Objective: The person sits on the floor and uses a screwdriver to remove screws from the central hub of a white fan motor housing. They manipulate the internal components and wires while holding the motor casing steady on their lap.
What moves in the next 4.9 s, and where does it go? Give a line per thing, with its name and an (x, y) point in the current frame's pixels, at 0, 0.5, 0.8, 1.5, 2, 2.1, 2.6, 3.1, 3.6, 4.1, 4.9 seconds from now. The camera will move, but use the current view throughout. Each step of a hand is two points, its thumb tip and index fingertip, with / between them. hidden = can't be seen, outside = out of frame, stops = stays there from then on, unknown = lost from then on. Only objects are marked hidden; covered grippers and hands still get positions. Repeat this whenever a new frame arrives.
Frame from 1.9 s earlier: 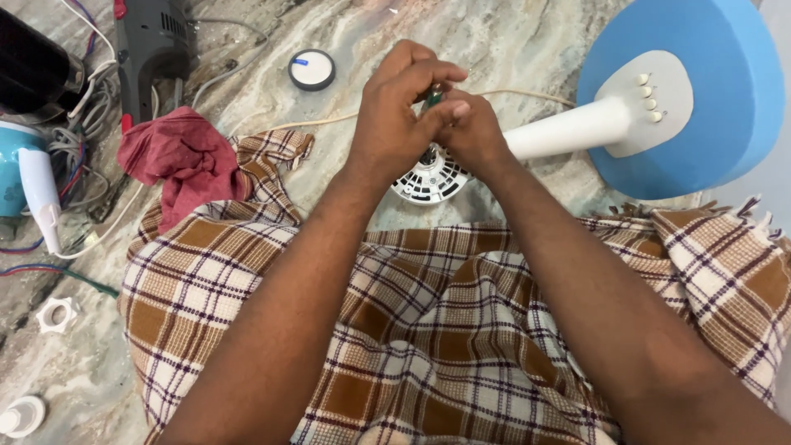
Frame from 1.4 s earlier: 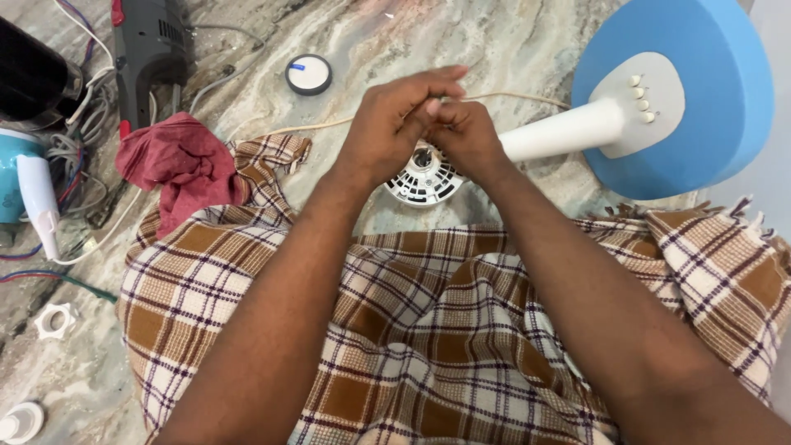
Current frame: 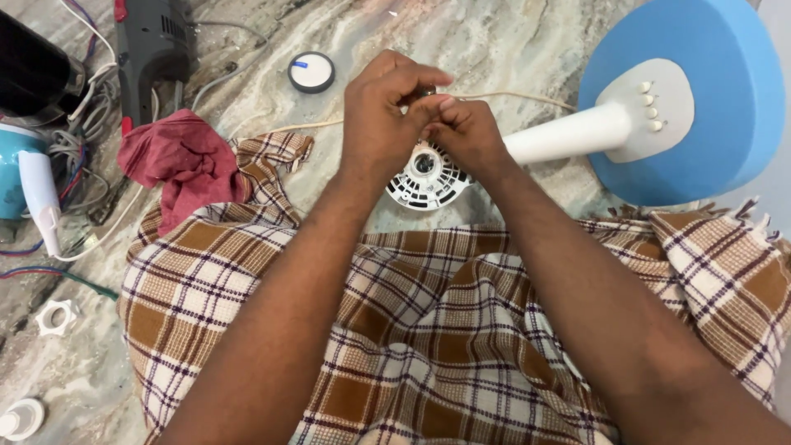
green-handled screwdriver: (428, 94) (424, 113) (422, 125) (421, 126) (420, 125) (420, 124) (422, 123) (424, 121) (428, 124) (433, 108) (421, 122)
left hand: (444, 97)/(444, 81) (443, 112)/(448, 100) (435, 108)/(443, 91) (435, 108)/(449, 99) (426, 107)/(439, 89) (426, 105)/(442, 98) (444, 111)/(436, 99) (432, 108)/(445, 98) (435, 109)/(444, 99) (445, 111)/(439, 94) (429, 101)/(441, 91)
right hand: (424, 128)/(419, 129) (435, 127)/(419, 131) (427, 133)/(413, 125) (421, 140)/(419, 137) (419, 141)/(410, 122) (419, 139)/(410, 125) (413, 138)/(413, 127) (422, 137)/(412, 126) (418, 144)/(414, 121) (419, 142)/(410, 127) (423, 136)/(415, 136)

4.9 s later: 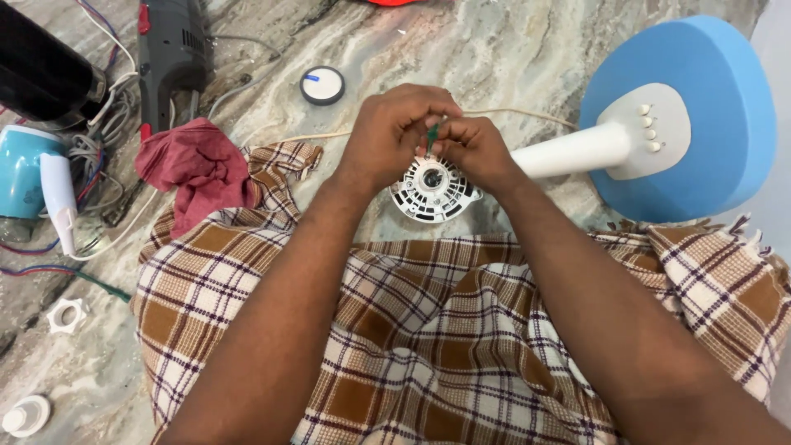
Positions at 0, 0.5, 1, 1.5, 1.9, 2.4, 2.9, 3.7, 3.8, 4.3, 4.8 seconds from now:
green-handled screwdriver: (431, 135) (434, 110) (437, 131) (426, 130) (429, 113) (430, 121) (403, 158) (372, 202) stops
left hand: (441, 115)/(453, 106) (448, 114)/(451, 85) (443, 115)/(458, 96) (431, 107)/(448, 81) (451, 113)/(441, 76) (453, 127)/(448, 111) (450, 141)/(451, 125) (416, 167)/(400, 157) (419, 159)/(400, 156) (414, 154)/(400, 159) (411, 146)/(398, 156)
right hand: (432, 149)/(424, 148) (428, 150)/(417, 134) (429, 148)/(426, 143) (430, 147)/(425, 144) (426, 152)/(421, 127) (457, 136)/(442, 111) (447, 129)/(438, 120) (441, 131)/(448, 154) (443, 129)/(452, 156) (443, 134)/(440, 136) (469, 209)/(451, 139)

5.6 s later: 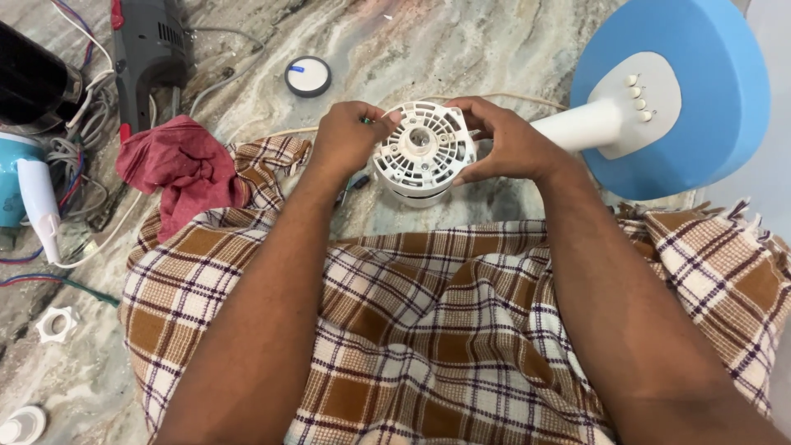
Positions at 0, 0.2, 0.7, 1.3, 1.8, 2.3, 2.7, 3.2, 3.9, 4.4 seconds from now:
green-handled screwdriver: (344, 194) (339, 188) (340, 163) (346, 156) (346, 158) (345, 162) (347, 161) (344, 163) (340, 170) (339, 171)
white slotted fan motor cover: (423, 146) (422, 144) (423, 116) (427, 105) (426, 108) (422, 118) (425, 111) (431, 115) (422, 99) (421, 102)
left hand: (398, 121)/(385, 131) (399, 117)/(389, 142) (386, 84)/(381, 117) (384, 74)/(378, 110) (383, 79)/(380, 112) (384, 87)/(390, 112) (383, 83)/(390, 106) (388, 77)/(397, 94) (379, 68)/(381, 84) (380, 70)/(383, 84)
right hand: (459, 184)/(442, 107) (463, 183)/(443, 99) (500, 124)/(456, 92) (463, 127)/(451, 107) (458, 134)/(452, 114) (464, 131)/(449, 107) (452, 133)/(446, 112) (475, 93)/(458, 85) (449, 111)/(438, 113) (442, 118)/(429, 110)

